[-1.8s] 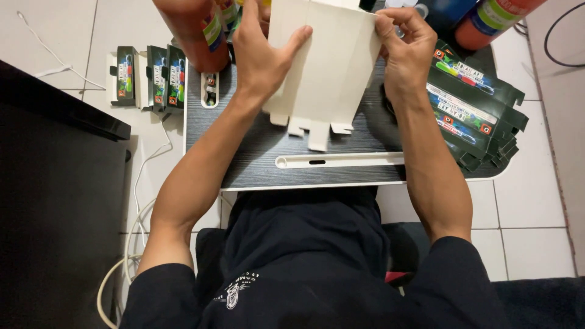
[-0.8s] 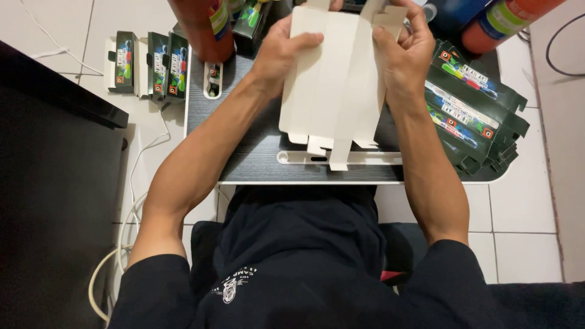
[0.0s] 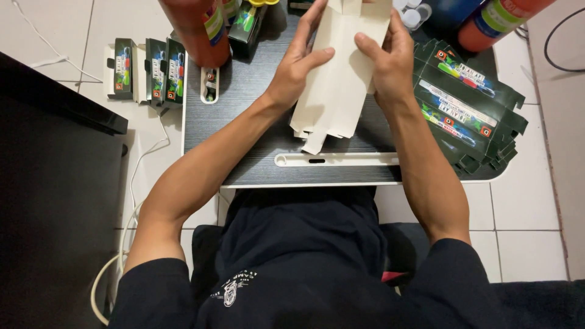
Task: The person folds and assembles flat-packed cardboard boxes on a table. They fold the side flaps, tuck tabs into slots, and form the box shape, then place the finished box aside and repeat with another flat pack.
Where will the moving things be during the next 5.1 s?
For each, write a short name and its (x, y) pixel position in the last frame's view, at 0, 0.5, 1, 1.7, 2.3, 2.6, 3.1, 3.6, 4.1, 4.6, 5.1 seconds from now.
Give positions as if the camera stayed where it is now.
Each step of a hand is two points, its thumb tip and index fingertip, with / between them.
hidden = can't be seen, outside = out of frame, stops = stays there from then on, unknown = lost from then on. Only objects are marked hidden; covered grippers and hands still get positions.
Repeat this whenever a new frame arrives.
dark green printed cardboard box with white interior: (340, 71) (333, 73) (334, 75) (324, 73) (331, 73) (327, 75) (332, 82) (339, 89) (345, 93) (356, 90) (352, 73)
left hand: (332, 49)/outside (348, 53)/(327, 9) (314, 27)/(322, 10) (296, 20)/(304, 2) (279, 10)/(309, 2) (322, 36)/(321, 6) (326, 42)/(326, 10) (326, 39)/(324, 14) (331, 42)/(325, 15) (331, 45)/(334, 19) (320, 38)/(318, 16)
right hand: (355, 34)/(365, 9) (340, 47)/(349, 1) (365, 22)/(358, 19) (353, 13)/(343, 12) (353, 16)/(343, 11) (348, 20)/(341, 14) (352, 15)/(344, 18) (333, 31)/(339, 29) (340, 31)/(336, 31) (356, 26)/(353, 37) (353, 38)/(357, 26)

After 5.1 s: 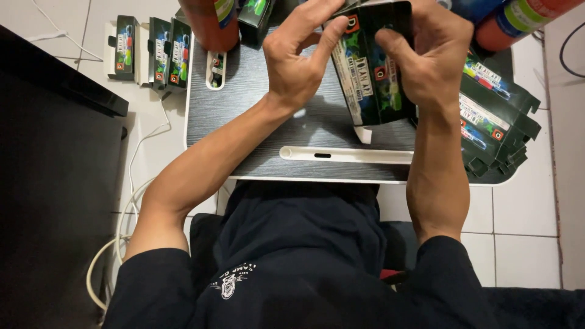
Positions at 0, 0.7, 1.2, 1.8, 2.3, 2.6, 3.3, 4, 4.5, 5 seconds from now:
dark green printed cardboard box with white interior: (373, 66) (391, 52) (374, 33) (365, 29) (362, 37) (362, 42) (339, 47) (358, 49) (324, 58) (338, 70)
left hand: (343, 25)/(342, 1) (367, 59)/(361, 27) (367, 57)/(362, 51) (361, 72)/(366, 66) (356, 72)/(360, 69) (368, 91)/(366, 75) (352, 101)/(352, 98) (349, 53)/(331, 29) (308, 22)/(311, 19) (326, 42)/outside
right hand: (377, 28)/(382, 14) (420, 36)/(416, 32) (432, 82)/(402, 75) (368, 67)/(382, 59) (353, 74)/(361, 72) (358, 80)/(362, 87) (361, 100)/(363, 100) (380, 82)/(377, 76) (349, 102)/(347, 111) (354, 20)/(374, 20)

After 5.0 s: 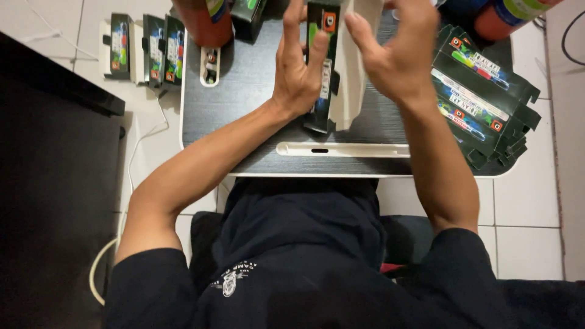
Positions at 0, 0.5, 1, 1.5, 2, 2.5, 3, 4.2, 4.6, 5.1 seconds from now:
dark green printed cardboard box with white interior: (335, 64) (329, 68) (328, 71) (328, 74) (329, 76) stops
left hand: (322, 35)/outside (334, 43)/(312, 2) (319, 38)/(304, 6) (335, 38)/(319, 4) (331, 35)/(322, 6) (326, 32)/(322, 7) (319, 29)/outside (321, 29)/(318, 0) (323, 29)/outside (330, 33)/outside
right hand: (350, 12)/(370, 11) (348, 2)/(346, 5) (346, 3)/(344, 4) (346, 2)/(341, 6) (348, 5)/(345, 14) (347, 8)/(344, 15) (351, 9)/(343, 8) (355, 10)/(346, 12) (352, 11)/(344, 12) (343, 18)/(350, 18)

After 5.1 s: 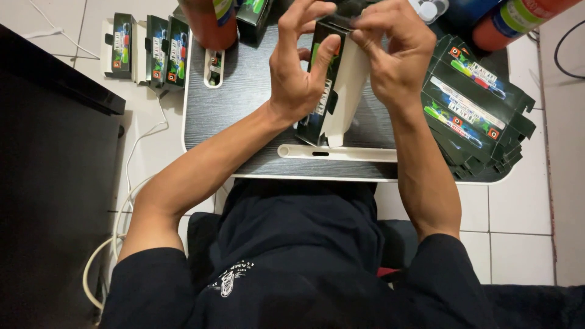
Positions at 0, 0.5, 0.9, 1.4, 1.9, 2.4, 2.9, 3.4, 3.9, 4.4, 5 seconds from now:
dark green printed cardboard box with white interior: (331, 84) (355, 92) (369, 92) (365, 74) (357, 25) (369, 20) (363, 28) (349, 53) (319, 95) (316, 78) (337, 49)
left hand: (335, 40)/(315, 5) (344, 34)/(342, 26) (353, 51)/(344, 51) (352, 63)/(345, 47) (358, 68)/(331, 54) (357, 62)/(341, 60) (349, 59)/(338, 52) (287, 7)/(302, 2) (323, 32)/(307, 4) (327, 32)/(310, 16) (288, 65)/(284, 14)
right hand: (349, 25)/(355, 25) (370, 14)/(383, 12) (373, 12)/(383, 14) (395, 1)/outside (369, 43)/(369, 46) (346, 53)/(357, 54) (337, 53)/(345, 60) (340, 104)/(341, 117) (338, 116)/(339, 109) (350, 41)/(350, 39) (389, 48)/(408, 18)

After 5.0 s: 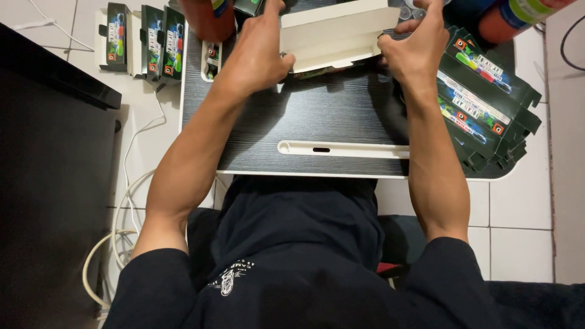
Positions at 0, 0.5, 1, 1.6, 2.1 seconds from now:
left hand: (286, 57)/(282, 4) (271, 35)/(278, 11) (295, 17)/(283, 10) (296, 11)/(284, 18) (291, 12)/(304, 11)
right hand: (390, 39)/(411, 7) (386, 38)/(388, 28) (382, 31)/(397, 13) (391, 29)/(393, 16) (386, 29)/(390, 27)

